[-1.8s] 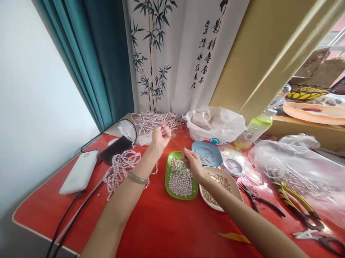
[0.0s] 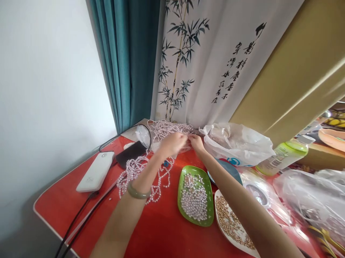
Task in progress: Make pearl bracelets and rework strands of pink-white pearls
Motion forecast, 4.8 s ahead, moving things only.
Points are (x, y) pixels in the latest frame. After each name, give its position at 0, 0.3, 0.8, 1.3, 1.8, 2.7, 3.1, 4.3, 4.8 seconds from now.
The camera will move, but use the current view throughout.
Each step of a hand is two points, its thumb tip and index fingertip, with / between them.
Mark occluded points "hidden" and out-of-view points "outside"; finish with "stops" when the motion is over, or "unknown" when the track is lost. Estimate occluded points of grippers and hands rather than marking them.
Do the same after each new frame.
tangled bundle of pink pearl strands: (170, 130) (171, 132) (170, 132) (175, 133) stops
left hand: (185, 138)/(183, 148) (157, 133)/(155, 137) (157, 136)/(155, 138) (163, 139)/(163, 141) (169, 139)/(169, 142) (169, 136)/(171, 136) (170, 138)/(171, 137) (169, 136)/(165, 135) unknown
right hand: (185, 136)/(184, 134) (188, 133)/(183, 129) (181, 138)/(182, 138) (198, 133)/(193, 131) (200, 132)/(197, 133) (187, 138)/(188, 137) (183, 135)/(178, 135) (187, 141)/(182, 138) (180, 146)/(180, 144)

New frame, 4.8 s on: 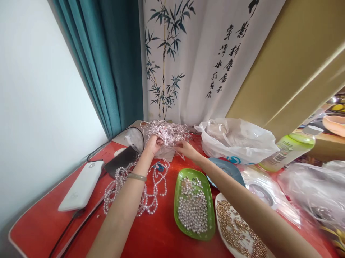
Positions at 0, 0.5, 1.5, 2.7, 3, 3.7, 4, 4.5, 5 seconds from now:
tangled bundle of pink pearl strands: (167, 133) (168, 135) hidden (170, 139) (166, 138) (163, 137) (170, 138) (176, 138) (170, 135)
right hand: (175, 148)/(175, 146) (198, 135)/(194, 137) (225, 135)/(219, 136) (194, 142)/(192, 142) (188, 140)/(184, 140) (177, 137)/(172, 138) (196, 131)/(191, 133) (201, 144)/(200, 147) (184, 144)/(183, 146)

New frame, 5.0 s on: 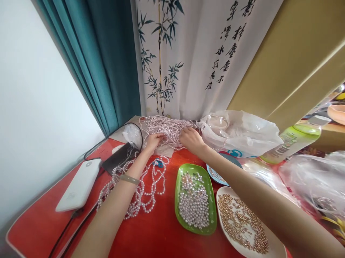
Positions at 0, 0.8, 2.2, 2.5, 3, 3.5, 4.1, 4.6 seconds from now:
tangled bundle of pink pearl strands: (169, 130) (164, 129) (176, 134) (177, 142) stops
single pearl strand on thin thread: hidden hidden (219, 119) (211, 127) (206, 135) (201, 162) (199, 164) (193, 163)
left hand: (165, 138)/(166, 137) (163, 141)/(162, 140) (159, 132)/(161, 135) (175, 128)/(179, 126) (194, 139)/(193, 132) (182, 146)/(187, 144) (191, 137)/(190, 139) (188, 139)/(186, 139)
right hand: (184, 139)/(182, 141) (170, 141)/(166, 136) (255, 97)/(256, 98) (307, 74)/(316, 75) outside (218, 190)/(219, 198) (222, 233)/(219, 246) (216, 209)/(214, 215)

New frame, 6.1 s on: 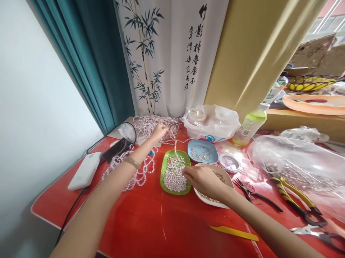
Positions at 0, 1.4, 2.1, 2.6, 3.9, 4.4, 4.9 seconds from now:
single pearl strand on thin thread: (175, 146) (178, 148) (177, 135) (171, 129) (171, 151) (171, 151) (174, 150)
left hand: (171, 131)/(170, 133) (179, 136)/(180, 136) (171, 117)/(173, 115) (164, 108)/(166, 106) (183, 123)/(184, 126) (185, 123)/(184, 129) (183, 127)/(185, 131)
right hand: (187, 172)/(188, 178) (194, 185)/(191, 189) (189, 171)/(190, 174) (185, 177)/(182, 179) unknown

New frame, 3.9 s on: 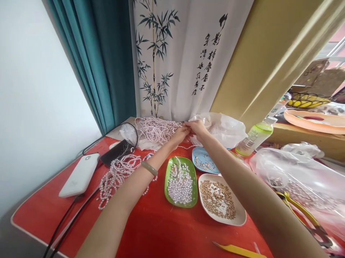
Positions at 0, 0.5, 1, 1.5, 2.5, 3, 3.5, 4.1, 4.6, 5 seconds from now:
single pearl strand on thin thread: (177, 158) (178, 158) (180, 158) (183, 154) (187, 157) (188, 156) (187, 159) (190, 166) (188, 162) (175, 160)
left hand: (191, 130)/(193, 133) (193, 130)/(193, 137) (191, 135)/(193, 139) (186, 138)/(187, 141) (191, 146)/(192, 149) (192, 149)/(192, 151) (192, 155)/(194, 155) (192, 165)/(195, 163) (186, 163)/(192, 162) (165, 134)/(171, 136)

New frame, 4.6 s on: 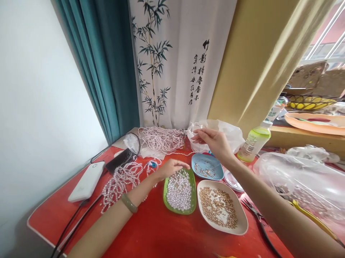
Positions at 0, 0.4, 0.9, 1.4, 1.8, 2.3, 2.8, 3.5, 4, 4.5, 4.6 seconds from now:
single pearl strand on thin thread: (183, 166) (170, 165) (164, 169) hidden hidden hidden hidden hidden hidden hidden hidden
left hand: (183, 169)/(189, 168) (163, 142)/(169, 143) (178, 138)/(177, 140) (176, 141)/(176, 143) (173, 143)/(174, 144) (169, 144)/(171, 145) (175, 146)/(175, 143) (179, 142)/(179, 143) (175, 143)/(175, 144) (173, 140)/(176, 138) (171, 141)/(174, 137)
right hand: (197, 133)/(191, 134) (185, 183)/(183, 189) (164, 209)/(167, 212) unknown

